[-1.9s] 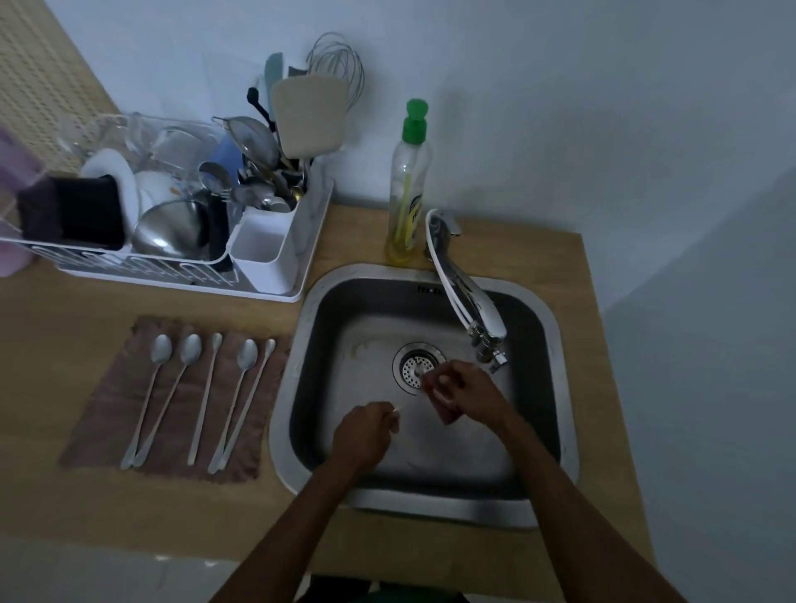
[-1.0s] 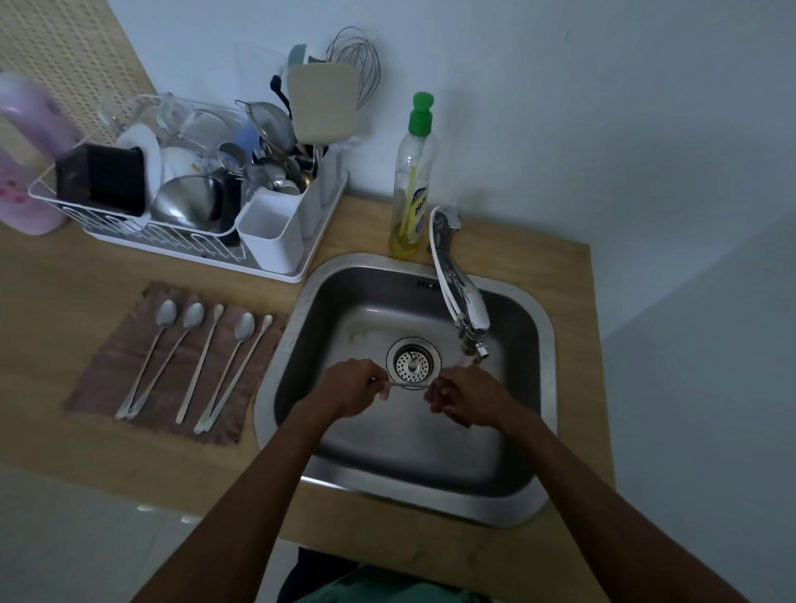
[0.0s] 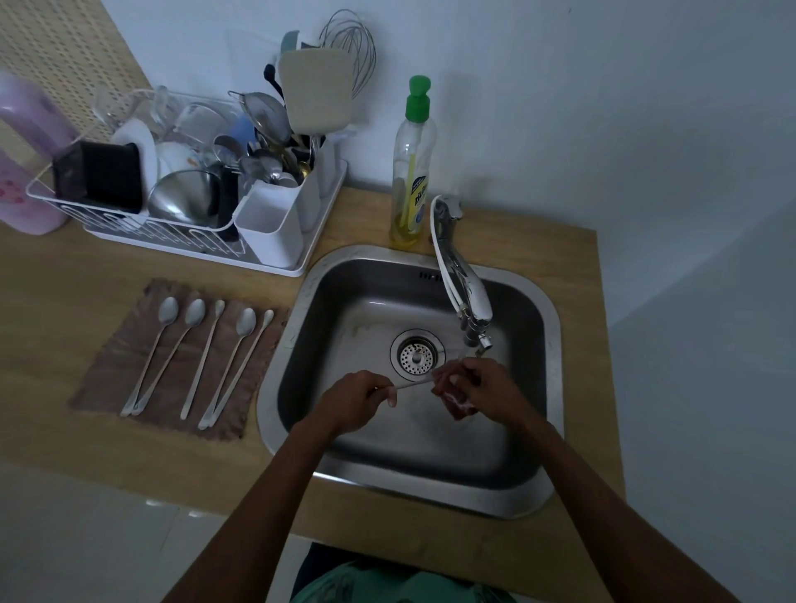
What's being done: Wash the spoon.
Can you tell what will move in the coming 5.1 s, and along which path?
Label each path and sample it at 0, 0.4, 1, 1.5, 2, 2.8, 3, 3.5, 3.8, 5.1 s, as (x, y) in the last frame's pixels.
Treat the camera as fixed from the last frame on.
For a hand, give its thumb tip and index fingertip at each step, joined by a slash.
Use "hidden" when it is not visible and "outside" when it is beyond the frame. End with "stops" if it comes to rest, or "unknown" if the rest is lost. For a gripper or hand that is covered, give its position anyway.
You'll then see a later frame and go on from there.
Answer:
long thin spoon with small bowl: (418, 382) (424, 383) (424, 376) (428, 379) (433, 385) (438, 394) (461, 392) (451, 350) (416, 327) (409, 339)
pink scrubbing cloth: (454, 392) (463, 386) (459, 380) (457, 375) (448, 370) (442, 375) (450, 377) (476, 400) (467, 384) (446, 367)
left hand: (390, 386)/(392, 405) (396, 388)/(401, 410) (401, 382)/(409, 403) (407, 381)/(417, 402) (418, 397)/(426, 422) (416, 437)/(431, 451) (408, 373)/(409, 379) (427, 311)/(428, 314) (386, 297)/(387, 299) (373, 321)/(376, 321)
right hand: (455, 377)/(445, 376) (448, 380)/(445, 376) (457, 359)/(454, 351) (458, 352)/(459, 354) (453, 347)/(446, 354) (450, 354)/(436, 350) (455, 353)/(442, 357) (471, 376)/(465, 387) (456, 360)/(448, 366) (439, 353)/(432, 369)

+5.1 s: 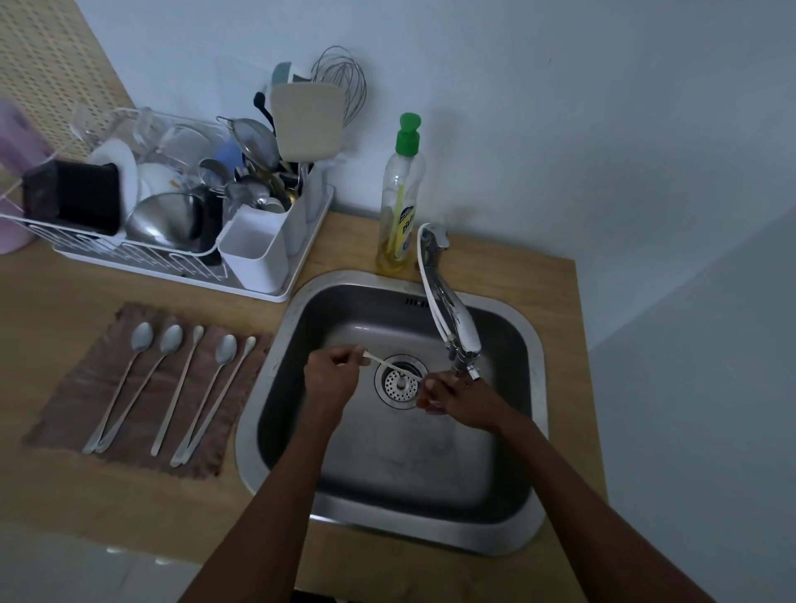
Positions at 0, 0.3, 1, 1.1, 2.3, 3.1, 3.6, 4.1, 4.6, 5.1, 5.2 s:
long thin spoon with small bowl: (396, 368) (387, 371) (386, 383) (396, 390) (446, 396) (394, 381) (398, 410) (432, 396) (421, 349) (402, 347) (405, 352)
pink scrubbing cloth: (433, 397) (438, 396) (437, 400) (451, 412) (476, 431) (451, 418) (433, 397) (428, 400) (439, 402) (429, 409) (434, 411)
left hand: (360, 349)/(362, 349) (335, 354)/(339, 358) (335, 380)/(339, 379) (352, 388)/(358, 387) (428, 378)/(428, 382) (345, 368)/(345, 366) (367, 441)/(362, 438) (380, 428)/(381, 424) (413, 320)/(411, 323) (382, 316)/(382, 314) (385, 326)/(387, 326)
right hand: (426, 383)/(419, 399) (441, 381)/(434, 396) (433, 381)/(433, 401) (440, 393)/(439, 411) (465, 404)/(473, 425) (439, 393)/(435, 408) (435, 381)/(426, 381) (433, 375)/(420, 379) (439, 382)/(429, 393) (432, 389)/(419, 388) (434, 387)/(428, 385)

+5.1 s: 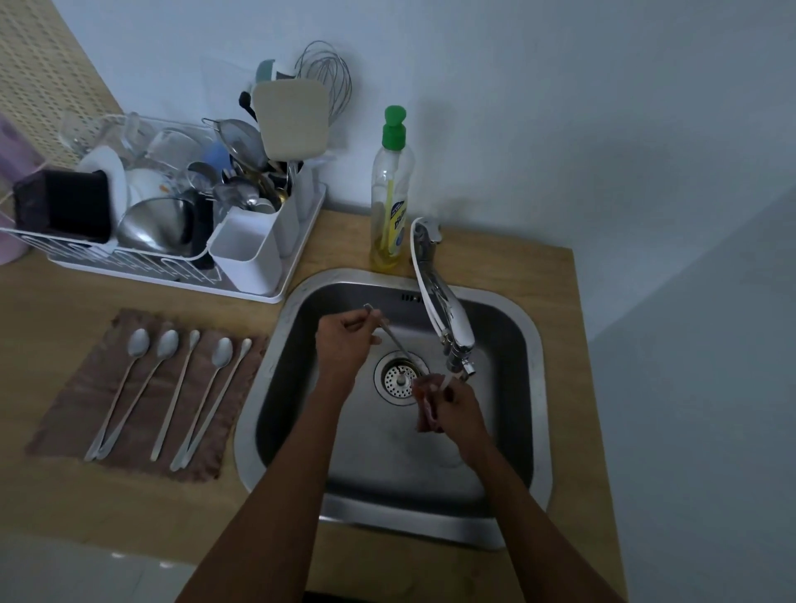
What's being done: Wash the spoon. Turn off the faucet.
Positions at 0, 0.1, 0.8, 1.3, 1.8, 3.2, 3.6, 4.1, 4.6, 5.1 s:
long thin spoon with small bowl: (398, 344) (401, 349) (411, 371) (412, 378) (402, 378) (94, 385) (97, 373) (97, 387) stops
pink scrubbing cloth: (428, 405) (433, 407) (443, 415) (444, 419) (446, 418) (295, 376) (331, 398) (419, 391) (476, 394) (534, 302)
left hand: (376, 314)/(377, 312) (379, 324)/(382, 323) (381, 354)/(385, 351) (373, 365)/(376, 362) (360, 371)/(364, 369) (92, 399)/(90, 403) (93, 395)/(78, 399) (251, 349)/(251, 357) (426, 382)/(428, 393) (434, 371)/(444, 355)
right hand: (430, 385)/(417, 384) (432, 383)/(426, 381) (442, 391)/(438, 398) (450, 395)/(446, 396) (445, 395)/(441, 400) (289, 357)/(298, 389) (329, 377)/(322, 388) (443, 371)/(420, 375) (470, 383)/(465, 408) (543, 285)/(531, 302)

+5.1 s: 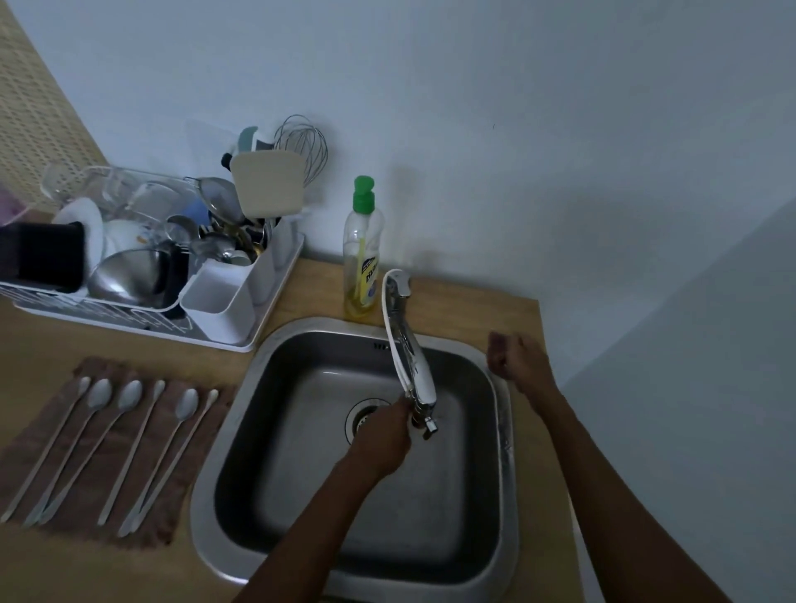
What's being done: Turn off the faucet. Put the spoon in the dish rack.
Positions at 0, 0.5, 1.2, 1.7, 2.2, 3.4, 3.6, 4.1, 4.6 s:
long steel spoon: (159, 460) (159, 460) (159, 460) (159, 460) (159, 460) (52, 381) (45, 375) outside (41, 248)
long thin spoon with small bowl: (175, 461) (175, 461) (175, 461) (175, 461) (175, 461) (128, 400) (134, 399) (175, 273) (224, 295)
left hand: (401, 424)/(412, 407) (414, 384)/(410, 343) (419, 393)/(409, 344) (337, 451)/(331, 433) (170, 390)/(177, 387) (97, 349)/(111, 344) (98, 345)/(108, 340) (52, 300)/(61, 292) (82, 234)/(92, 232)
right hand: (507, 337)/(496, 353) (483, 355)/(491, 337) (442, 331)/(408, 289) (424, 448)/(423, 442) (274, 411)/(264, 413) (158, 381)/(144, 381) (161, 374)/(149, 376) (213, 248)/(211, 246) (240, 279)/(232, 282)

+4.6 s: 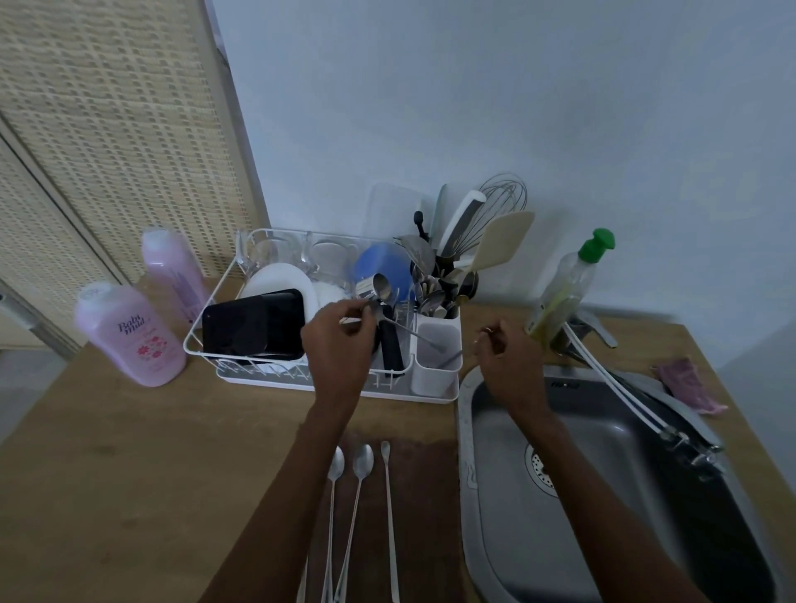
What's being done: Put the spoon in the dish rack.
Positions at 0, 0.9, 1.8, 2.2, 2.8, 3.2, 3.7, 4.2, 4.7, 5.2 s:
long steel spoon: (353, 520) (353, 520) (354, 528) (351, 521) (371, 480) (368, 456) (375, 316) (419, 330) (426, 336) hidden
long thin spoon with small bowl: (391, 522) (391, 522) (391, 523) (394, 525) (427, 486) (482, 330) (445, 341) (447, 338) (449, 333) (445, 341)
long steel spoon: (408, 329) (423, 371) (416, 367) stops
long thin spoon with small bowl: (463, 351) (461, 370) (454, 368) stops
left hand: (367, 306)/(370, 303) (405, 369)/(414, 362) (362, 456)/(364, 445) (358, 443)/(366, 440) (370, 412)/(379, 405) (352, 398)/(363, 400) (314, 271)/(323, 267) (399, 300)/(402, 300) (417, 306)/(411, 301) (328, 387)/(326, 389)
right hand: (485, 334)/(480, 338) (475, 372)/(466, 367) (391, 447)/(386, 448) (400, 446)/(394, 447) (442, 426)/(438, 433) (541, 281)/(529, 282) (465, 308)/(461, 310) (466, 303)/(464, 312) (470, 304)/(465, 301) (476, 406)/(469, 400)

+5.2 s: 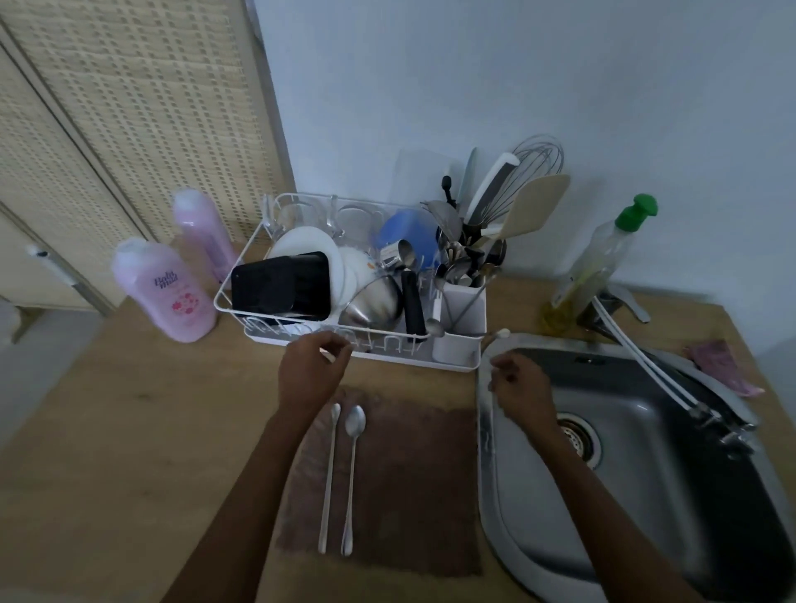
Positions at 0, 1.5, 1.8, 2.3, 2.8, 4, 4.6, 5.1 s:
long thin spoon with small bowl: (330, 479) (381, 419) (395, 409) (397, 412) (393, 405) (444, 298) (451, 310) (454, 310)
long steel spoon: (352, 477) (435, 423) (449, 413) (492, 347) (498, 299) (479, 312) (472, 315) (472, 310)
left hand: (350, 349)/(349, 350) (369, 367)/(375, 362) (380, 365)/(383, 354) (381, 367)/(386, 358) (376, 361)/(381, 355) (409, 261)/(408, 262) (438, 290)/(435, 292) (444, 293)/(436, 288)
right hand: (497, 376)/(490, 369) (459, 390)/(447, 387) (467, 386)/(455, 382) (543, 322)/(536, 309) (529, 281)/(523, 275) (497, 284)/(498, 296) (493, 283)/(494, 301) (484, 286)/(487, 295)

